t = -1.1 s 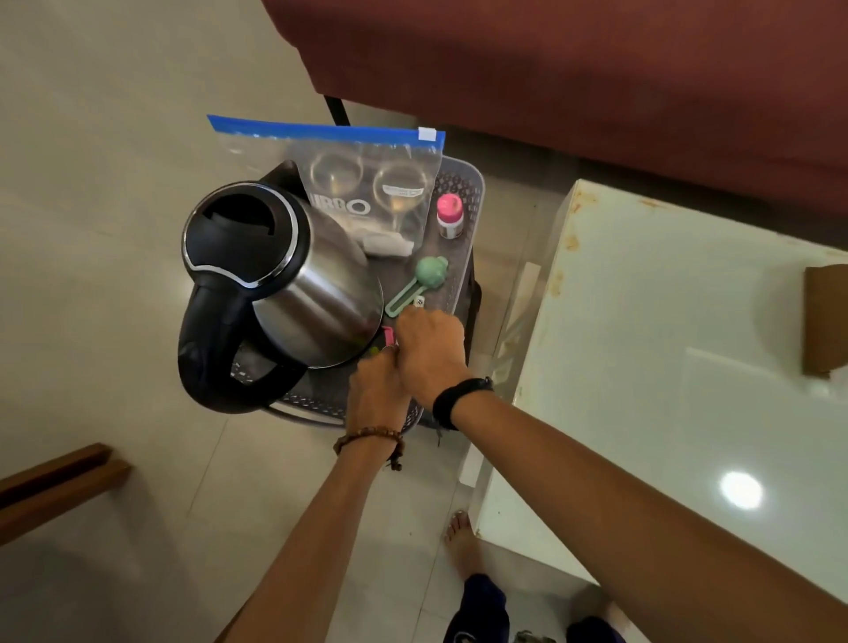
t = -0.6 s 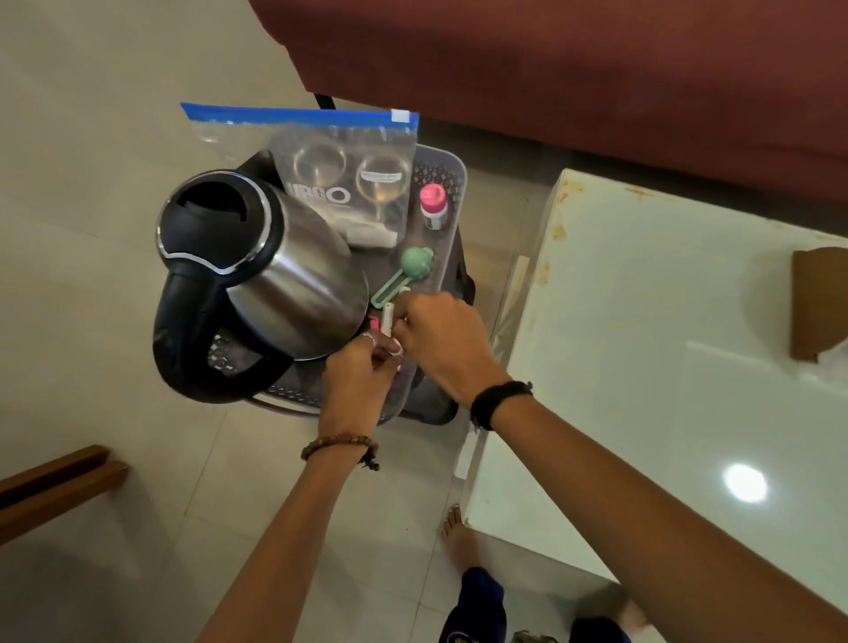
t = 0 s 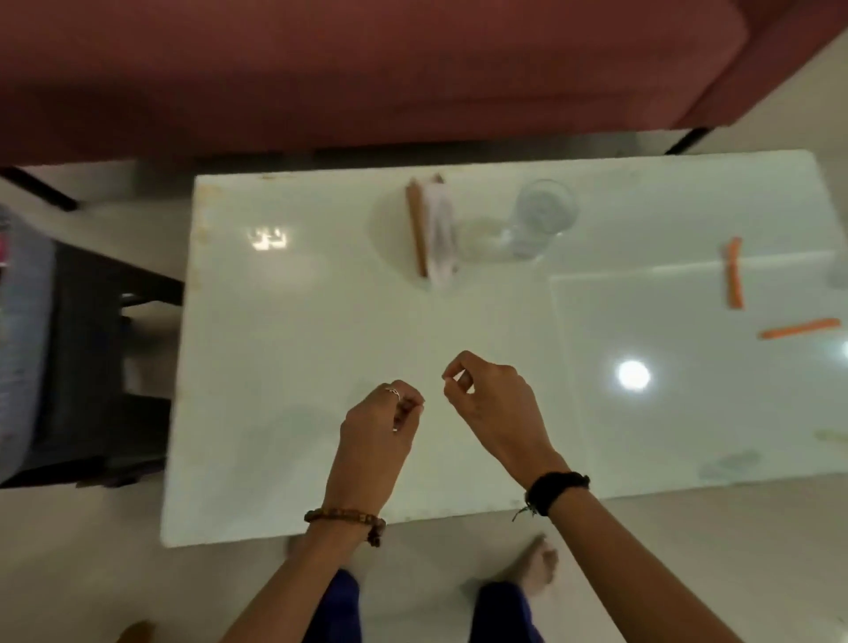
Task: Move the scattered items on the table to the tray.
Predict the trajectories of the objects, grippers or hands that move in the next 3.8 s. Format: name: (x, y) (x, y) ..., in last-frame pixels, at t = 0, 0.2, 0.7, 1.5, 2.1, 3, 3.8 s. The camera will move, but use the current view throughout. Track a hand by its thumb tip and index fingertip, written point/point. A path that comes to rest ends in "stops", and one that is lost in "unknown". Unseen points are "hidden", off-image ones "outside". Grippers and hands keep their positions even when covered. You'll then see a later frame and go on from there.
curved orange bag clip: (734, 273) (734, 273) (734, 273) (754, 279) (622, 372) (75, 504) outside
straight orange bag clip: (799, 329) (799, 329) (799, 329) (784, 317) (654, 373) (119, 467) outside
left hand: (416, 405)/(425, 406) (573, 403)/(587, 406) (722, 338)/(730, 341) (751, 301)/(744, 293) (625, 393)/(633, 380) (91, 536)/(74, 522) outside
right hand: (449, 378)/(445, 378) (607, 377)/(597, 376) (771, 349)/(760, 349) (790, 314)/(789, 322) (663, 371)/(652, 372) (122, 460)/(112, 472) outside

